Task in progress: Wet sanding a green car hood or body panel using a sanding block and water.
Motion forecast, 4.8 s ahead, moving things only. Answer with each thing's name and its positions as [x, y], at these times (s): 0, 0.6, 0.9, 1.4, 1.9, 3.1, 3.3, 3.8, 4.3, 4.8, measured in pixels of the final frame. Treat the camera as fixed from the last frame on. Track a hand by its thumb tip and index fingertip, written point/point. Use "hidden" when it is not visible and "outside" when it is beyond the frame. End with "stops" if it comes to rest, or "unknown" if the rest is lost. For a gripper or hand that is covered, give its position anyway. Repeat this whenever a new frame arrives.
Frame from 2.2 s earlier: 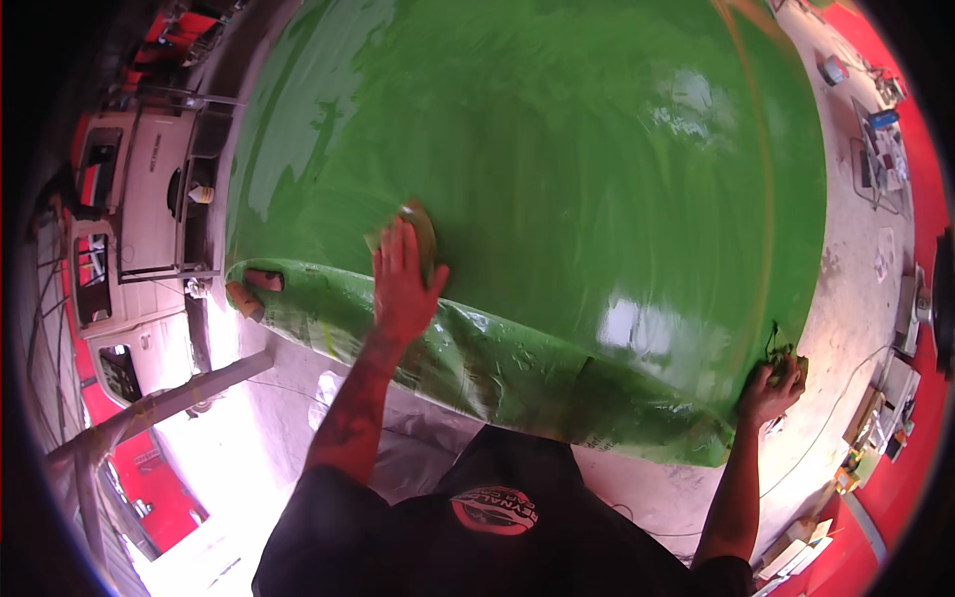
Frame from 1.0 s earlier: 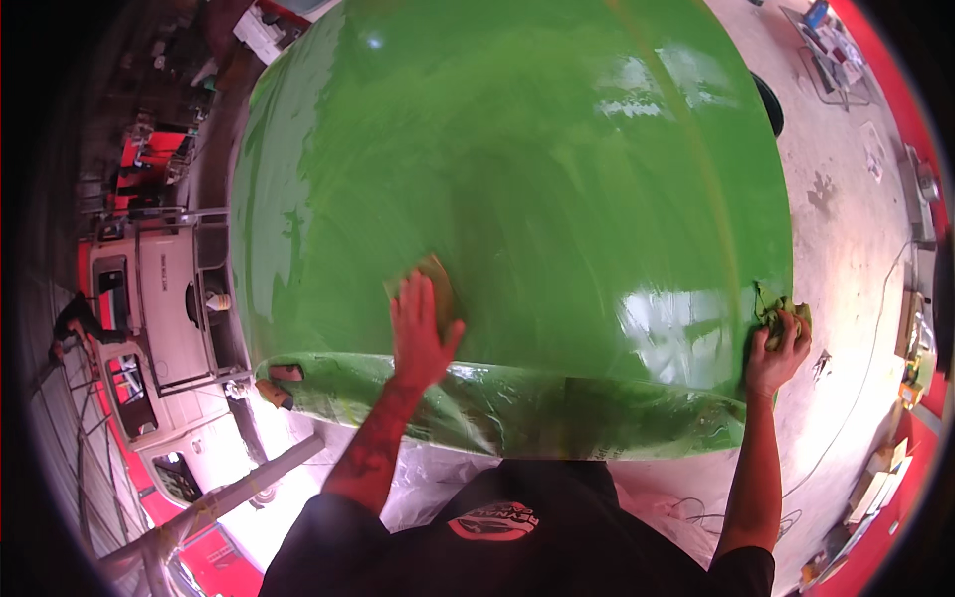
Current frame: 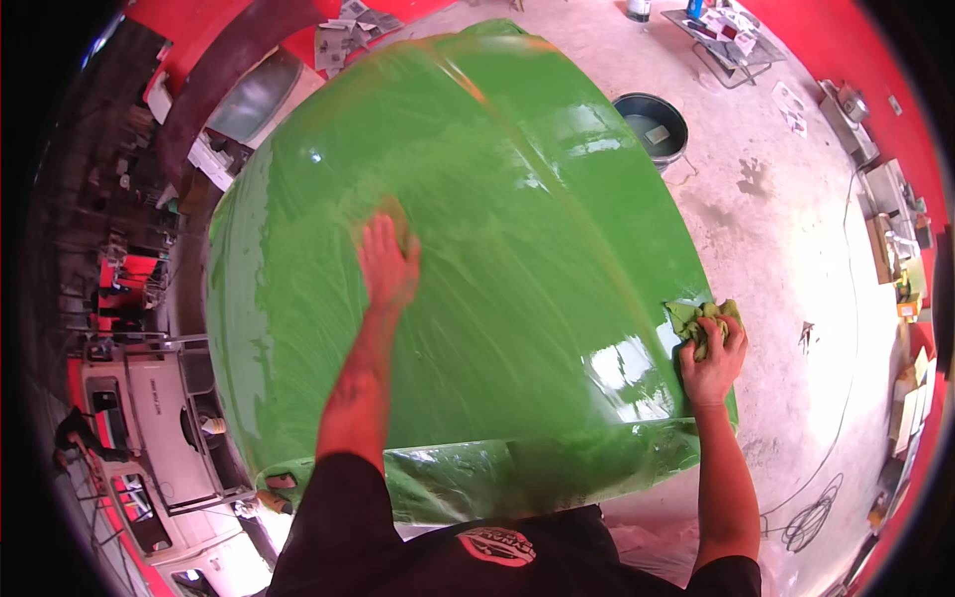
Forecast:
brownish sandpaper sheet: [382, 227] [407, 183] [491, 279] [555, 307] [599, 314] [495, 307] [649, 400] [448, 389] [414, 398] [339, 364]
crumpled yellow-green cloth: [704, 324] [700, 325] [705, 332] [703, 331] [700, 328] [701, 318] [701, 317] [703, 307] [393, 347] [435, 370]
left hand: [416, 242]/[383, 218] [444, 195]/[412, 172] [510, 320]/[497, 268] [571, 351]/[567, 301] [612, 354]/[613, 309] [529, 335]/[505, 295] [651, 438]/[657, 402] [478, 406]/[454, 376] [447, 438]/[430, 401] [375, 383]/[344, 351]
right hand: [695, 344]/[705, 322] [690, 346]/[700, 324] [696, 351]/[706, 329] [694, 352]/[706, 330] [690, 349]/[700, 326] [689, 336]/[698, 315] [688, 333]/[696, 313] [684, 323]/[710, 296] [392, 354]/[400, 343] [433, 363]/[433, 328]

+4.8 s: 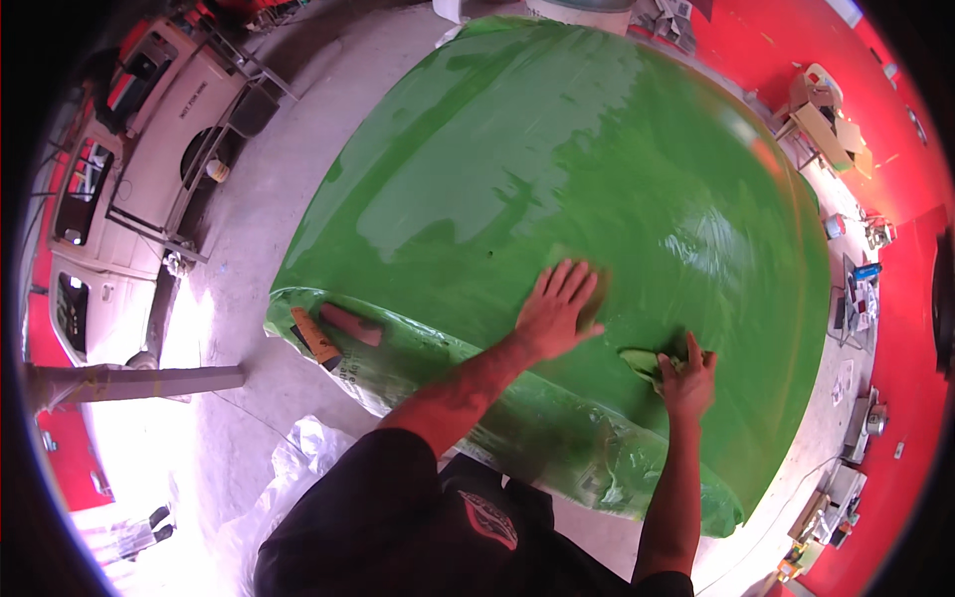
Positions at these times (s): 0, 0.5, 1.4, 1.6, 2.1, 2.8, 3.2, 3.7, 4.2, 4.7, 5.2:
brownish sandpaper sheet: [573, 281] [547, 351] [583, 221] [575, 278] [620, 183] [626, 186] [612, 266] [578, 341] [620, 282] [644, 247] [528, 322]
crumpled yellow-green cloth: [655, 366] [702, 405] [714, 431] [716, 433] [715, 427] [711, 426] [710, 429] [709, 427] [710, 427] [715, 426] [719, 420]
left hand: [600, 331]/[592, 277] [564, 403]/[563, 353] [602, 280]/[595, 233] [588, 322]/[589, 272] [625, 219]/[622, 184] [628, 228]/[626, 191] [610, 299]/[616, 256] [578, 374]/[594, 331] [618, 328]/[627, 286] [661, 294]/[655, 252] [568, 362]/[549, 325]
right hand: [662, 361]/[686, 339] [682, 416]/[720, 401] [701, 438]/[719, 431] [707, 438]/[726, 431] [703, 432]/[722, 425] [698, 432]/[720, 425] [696, 436]/[719, 428] [695, 436]/[717, 428] [697, 434]/[719, 427] [705, 429]/[724, 421] [714, 423]/[733, 412]

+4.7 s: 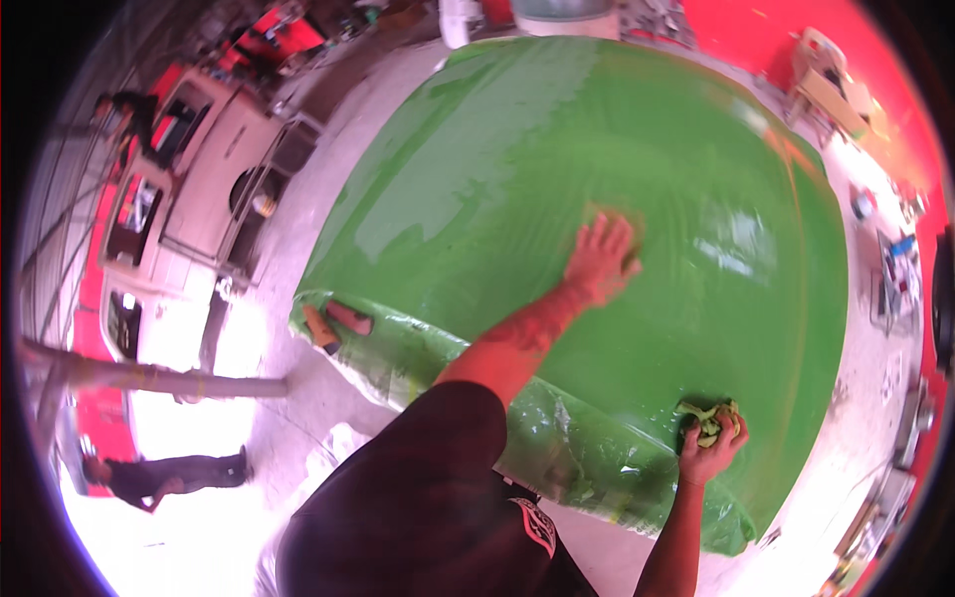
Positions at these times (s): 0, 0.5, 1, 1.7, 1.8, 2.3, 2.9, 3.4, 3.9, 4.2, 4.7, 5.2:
brownish sandpaper sheet: [610, 231] [499, 313] [477, 334] [516, 324] [487, 290] [545, 258] [599, 228] [612, 238] [613, 282] [644, 217] [653, 162] [652, 156]
left hand: [634, 277]/[625, 236] [539, 350]/[520, 316] [521, 356]/[507, 326] [540, 356]/[525, 317] [524, 322]/[503, 284] [571, 306]/[560, 258] [614, 285]/[609, 239] [621, 285]/[622, 239] [615, 324]/[624, 275] [654, 263]/[650, 218] [666, 199]/[657, 162] [667, 189]/[657, 156]
right hand: [698, 424]/[721, 414] [711, 418]/[735, 404] [710, 409]/[742, 396] [715, 414]/[732, 414] [709, 417]/[733, 407] [699, 419]/[726, 408] [693, 425]/[716, 416] [688, 423]/[713, 415] [687, 431]/[712, 421] stops

